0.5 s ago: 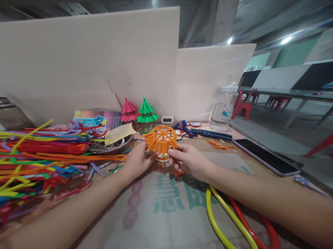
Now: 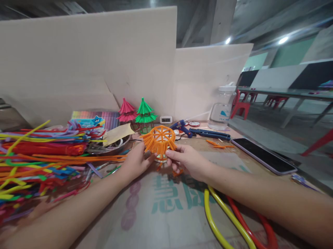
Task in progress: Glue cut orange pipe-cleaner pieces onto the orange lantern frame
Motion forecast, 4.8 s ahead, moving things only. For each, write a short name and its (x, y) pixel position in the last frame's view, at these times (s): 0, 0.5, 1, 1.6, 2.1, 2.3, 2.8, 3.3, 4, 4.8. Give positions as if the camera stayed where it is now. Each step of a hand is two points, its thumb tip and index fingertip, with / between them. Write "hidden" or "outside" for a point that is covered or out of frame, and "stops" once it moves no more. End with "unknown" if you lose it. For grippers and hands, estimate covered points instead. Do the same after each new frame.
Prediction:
blue hot glue gun: (181, 127) (181, 127) (181, 126) (186, 124) (195, 150) (192, 157) stops
right hand: (163, 151)/(167, 157) (166, 166)/(171, 170) (184, 136)/(186, 127) (182, 130)/(183, 130) (187, 158)/(191, 155) (184, 166)/(188, 160) (184, 163)/(186, 154) stops

